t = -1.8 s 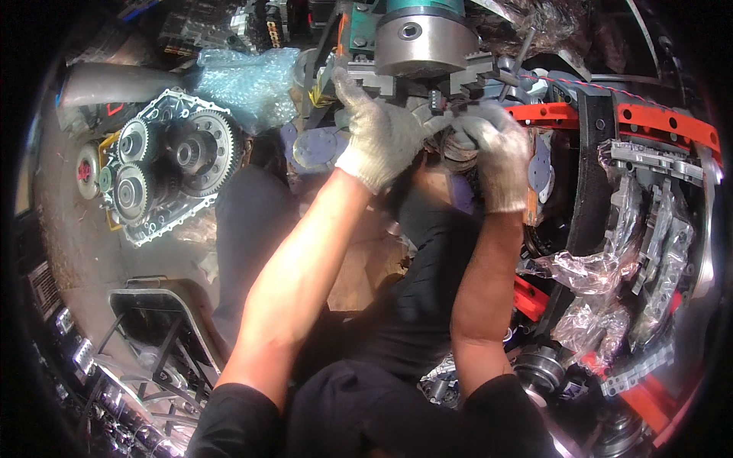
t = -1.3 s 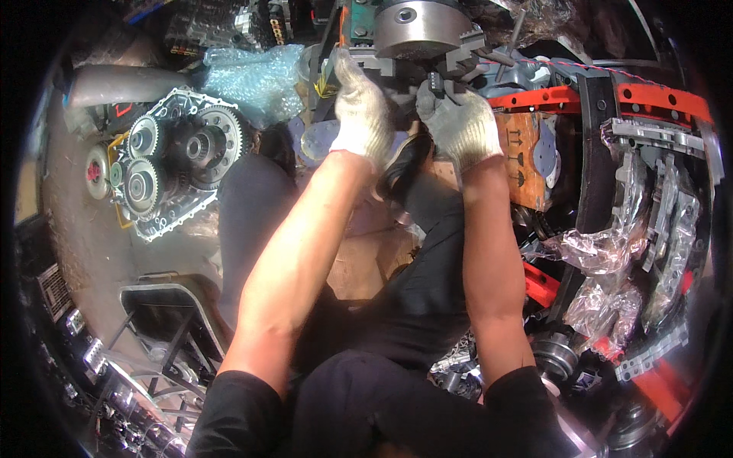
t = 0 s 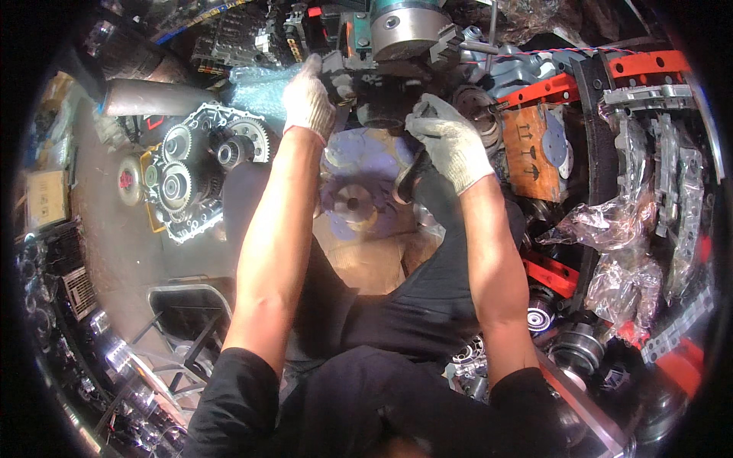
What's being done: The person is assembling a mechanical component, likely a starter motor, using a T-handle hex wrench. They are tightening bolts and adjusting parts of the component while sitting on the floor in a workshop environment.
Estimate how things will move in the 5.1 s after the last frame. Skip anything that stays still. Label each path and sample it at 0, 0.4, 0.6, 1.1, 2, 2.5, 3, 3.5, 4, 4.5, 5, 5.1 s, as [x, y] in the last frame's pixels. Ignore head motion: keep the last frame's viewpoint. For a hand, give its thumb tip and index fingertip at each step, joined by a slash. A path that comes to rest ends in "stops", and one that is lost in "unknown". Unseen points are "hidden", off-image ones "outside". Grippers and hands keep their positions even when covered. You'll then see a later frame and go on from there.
stepped steel chuck jaw: [329, 65] [351, 116] [366, 120] [377, 106] [451, 104] [451, 87] [454, 76] [452, 90] [455, 91] [456, 85] stops
stepped steel chuck jaw: [421, 112] [378, 104] [381, 103] [360, 95] [362, 74] [373, 66] [373, 70] [384, 65] [363, 66] [360, 67] stops
left hand: [316, 50]/[330, 46] [340, 96]/[356, 94] [350, 99]/[365, 99] [349, 92]/[368, 88] [355, 63]/[350, 56] [361, 56]/[353, 47] [359, 57]/[349, 46] [376, 76]/[365, 64] [357, 67]/[349, 58] [348, 61]/[342, 52] [345, 65]/[343, 56] [345, 69]/[345, 60]
right hand: [418, 129]/[418, 115] [389, 97]/[377, 108] [382, 101]/[377, 108] [363, 117]/[373, 90] [461, 97]/[448, 88] [457, 87]/[447, 76] [447, 90]/[447, 77] [455, 102]/[445, 76] [457, 102]/[447, 79] [454, 102]/[447, 84] [453, 100]/[445, 85] [452, 96]/[448, 83]

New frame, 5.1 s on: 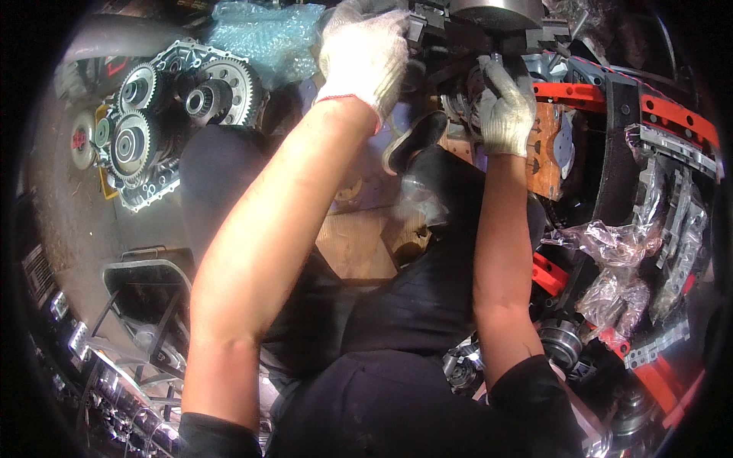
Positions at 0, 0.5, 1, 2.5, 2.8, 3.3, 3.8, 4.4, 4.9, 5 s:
left hand: [404, 12]/[399, 2] [406, 7]/outside [405, 1]/outside outside outside outside [413, 9]/outside [416, 18]/[406, 4] [413, 11]/[395, 1] [415, 13]/[394, 1]
right hand: [493, 77]/[492, 63] [502, 66]/[495, 57] [495, 61]/[486, 58] [493, 72]/[489, 64] [509, 70]/[501, 59] [507, 69]/[499, 60] [498, 63]/[485, 58] [484, 72]/[478, 63] stops

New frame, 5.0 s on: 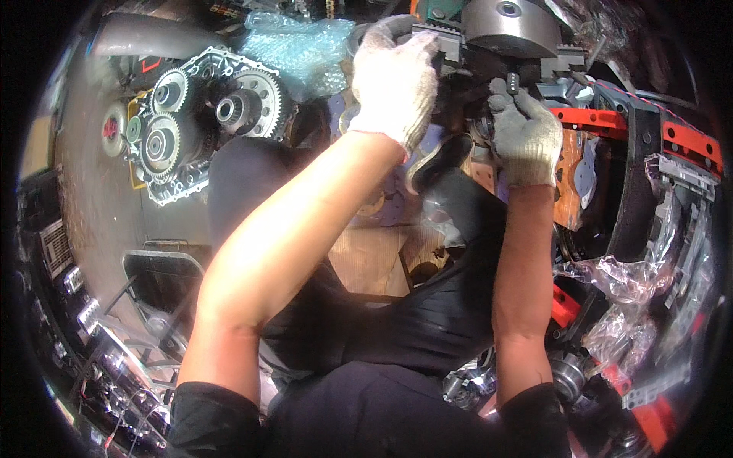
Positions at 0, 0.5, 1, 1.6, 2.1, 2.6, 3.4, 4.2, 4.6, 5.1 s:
stepped steel chuck jaw: [513, 84] [517, 86] [517, 87] [513, 86] [507, 86] [510, 85] [458, 32] [437, 32] [450, 38] [515, 64]
stepped steel chuck jaw: [442, 44] [448, 41] [452, 42] [469, 49] [462, 49] [455, 53] hidden hidden hidden [448, 56]
stepped steel chuck jaw: [564, 60] [564, 60] [564, 60] [564, 60] [564, 60] [564, 60] [563, 100] [568, 95] [579, 99] [567, 76]
left hand: [432, 40]/[413, 26] [435, 38]/[414, 24] [439, 40]/[423, 22] [448, 46]/[444, 30] [441, 39]/[443, 28] [433, 43]/[433, 30] [464, 78]/[469, 66] [493, 92]/[444, 52] [516, 90]/[425, 42] [528, 98]/[425, 43]
right hand: [507, 102]/[501, 93] [517, 95]/[509, 88] [512, 97]/[508, 88] [522, 90]/[506, 85] [496, 104]/[486, 93] [506, 89]/[500, 88] [519, 94]/[531, 74] [520, 107]/[532, 77] [532, 104]/[540, 77] [547, 105]/[555, 88]

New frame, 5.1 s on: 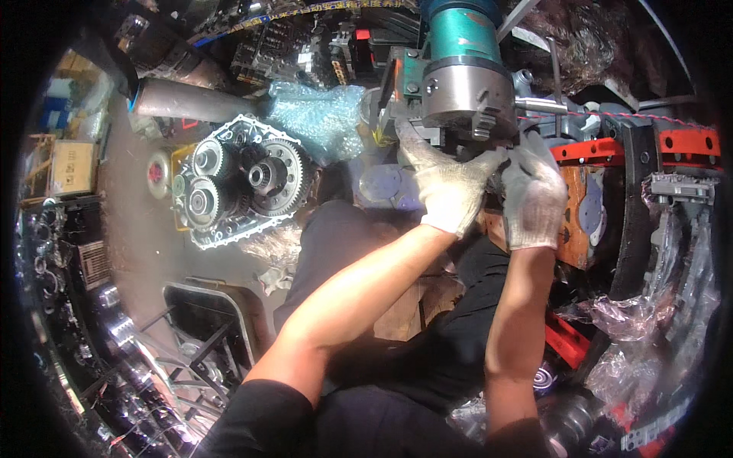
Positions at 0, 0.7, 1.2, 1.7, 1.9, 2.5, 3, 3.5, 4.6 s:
stepped steel chuck jaw: [483, 124] [473, 124] [453, 110] [450, 106] [444, 106] [443, 104] [427, 108] [470, 125] [498, 149]
stepped steel chuck jaw: [421, 129] [407, 115] [410, 112] hidden hidden hidden hidden [411, 116] [452, 138]
stepped steel chuck jaw: [521, 128] [518, 139] [515, 148] [524, 145] [520, 144] [519, 145] [510, 143] hidden [483, 113]
T-handle chuck key: [554, 106] [545, 101] [541, 100] [536, 94] [547, 100] [559, 105] [537, 100] [544, 101] [564, 106]
left hand: [499, 154]/[403, 119] [504, 149]/[410, 110] [498, 149]/[406, 112] [501, 148]/[408, 112] [494, 149]/[405, 116] [493, 148]/[401, 114] [490, 148]/[404, 115] [495, 156]/[406, 105] [518, 156]/[420, 129]
right hand: [523, 155]/[533, 134] [568, 98]/[552, 81] [536, 148]/[538, 112] [563, 83]/[558, 73] [560, 66]/[557, 41] [588, 122]/[567, 113] [549, 79]/[543, 51] [550, 91]/[533, 71] [576, 86]/[562, 53]

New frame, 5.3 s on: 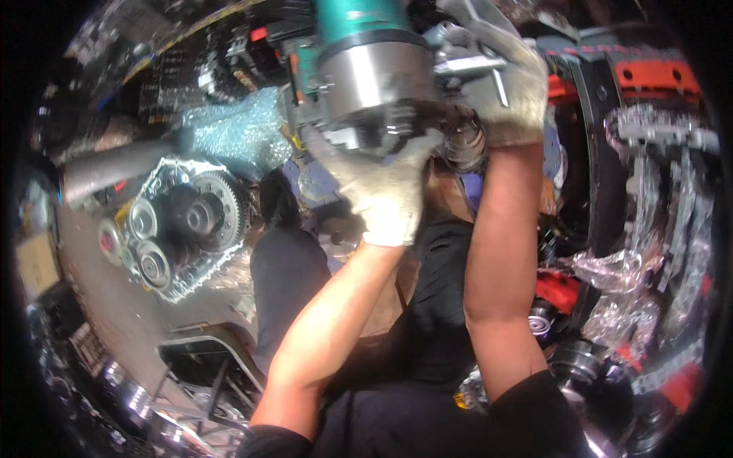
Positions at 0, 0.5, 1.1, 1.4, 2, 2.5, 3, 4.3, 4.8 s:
stepped steel chuck jaw: [396, 124] [305, 128] [299, 128] [299, 132] [345, 129] [346, 144] [355, 124] [322, 129] [320, 141]
stepped steel chuck jaw: [412, 112] [387, 119] [374, 130] [383, 129] [420, 122] [421, 130] [424, 122] [415, 124] [411, 128]
T-handle chuck key: [483, 64] [423, 41] [403, 44] [403, 44] [470, 66] [479, 68] [477, 68] [483, 63] [454, 67]
left hand: [427, 136]/[315, 126] [372, 155]/[338, 119] [382, 160]/[325, 130] [394, 151]/[301, 132] [422, 139]/[309, 130] [414, 146]/[303, 135] [427, 139]/[309, 125] [422, 140]/[312, 120] [421, 141]/[327, 129]
right hand: [501, 28]/[468, 6] [476, 55]/[471, 34] [439, 130]/[437, 124] [443, 130]/[437, 123] [495, 63]/[477, 49] [482, 36]/[470, 4] [500, 71]/[483, 64] [514, 82]/[500, 45] [493, 99]/[479, 79]

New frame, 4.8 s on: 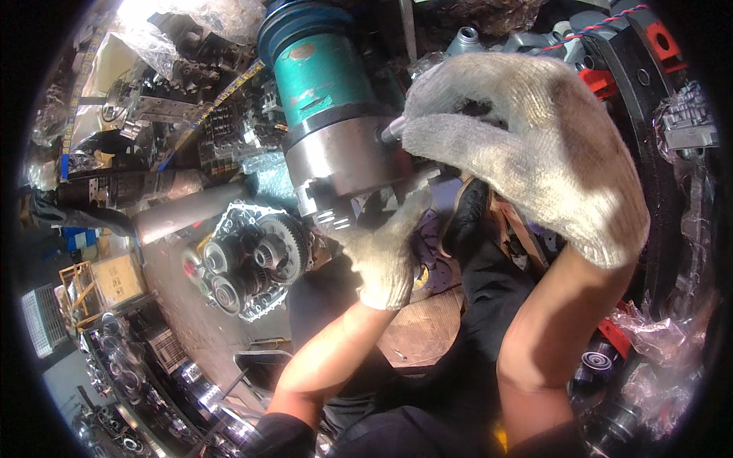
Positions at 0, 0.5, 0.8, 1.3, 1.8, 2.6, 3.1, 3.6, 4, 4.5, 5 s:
stepped steel chuck jaw: [324, 211] [338, 199] [334, 200] [334, 197] [336, 198] [335, 193] [332, 197] [351, 192] [347, 192] [350, 189] [340, 191]
T-handle chuck key: [399, 128] [444, 108] [437, 113] [439, 107] [431, 112] [436, 103] [409, 122] [445, 111] [441, 110] [441, 99] [437, 98]
left hand: [423, 195]/[337, 192] [419, 199]/[326, 202] [425, 201]/[321, 202] [426, 195]/[323, 197] [426, 197]/[324, 197] [425, 202]/[330, 197] [436, 198]/[323, 201] [423, 196]/[316, 197] stops
right hand: [458, 152]/[436, 131] [481, 153]/[444, 72] [481, 143]/[449, 51] [480, 96]/[452, 51] [410, 54]/[417, 7] [498, 149]/[477, 130] [449, 116]/[420, 93] [470, 144]/[432, 114] [477, 175]/[466, 116] [470, 102]/[448, 64] [450, 57]/[430, 31]

